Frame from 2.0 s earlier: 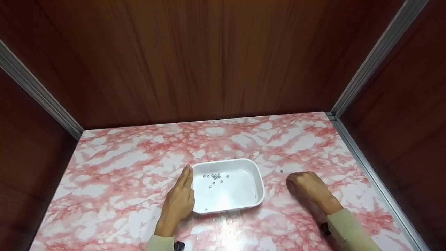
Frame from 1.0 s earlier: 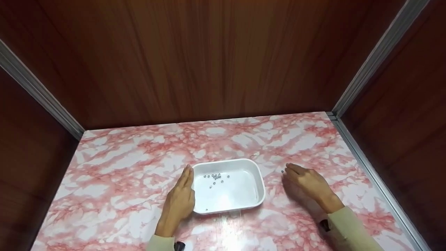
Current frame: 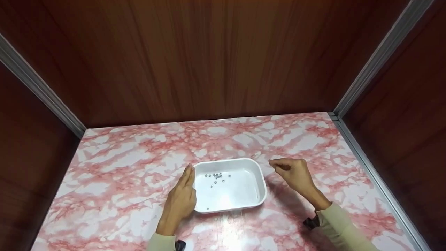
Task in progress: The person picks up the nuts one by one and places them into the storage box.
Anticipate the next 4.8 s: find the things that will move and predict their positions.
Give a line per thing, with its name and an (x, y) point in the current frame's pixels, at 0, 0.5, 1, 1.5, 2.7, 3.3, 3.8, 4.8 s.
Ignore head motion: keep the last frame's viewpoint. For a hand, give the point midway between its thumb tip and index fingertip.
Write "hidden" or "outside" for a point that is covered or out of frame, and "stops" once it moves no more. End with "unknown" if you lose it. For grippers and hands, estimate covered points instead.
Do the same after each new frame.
small silver metal nut: hidden (257, 168) (246, 168) (235, 166) (218, 172) hidden hidden hidden
right hand: (275, 162) (261, 163) (251, 162) (239, 160) (221, 166) (226, 166) (241, 160) (277, 165)

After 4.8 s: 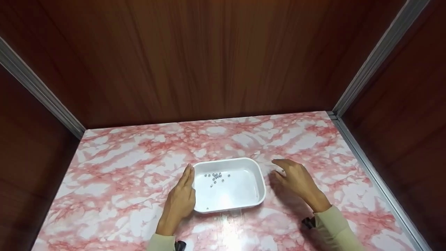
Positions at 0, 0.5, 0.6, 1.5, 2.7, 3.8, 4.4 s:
small silver metal nut: (283, 172) hidden hidden hidden hidden hidden (262, 162)
right hand: (276, 164) (282, 173) (283, 173) (285, 174) (284, 177) (276, 159) (267, 158)

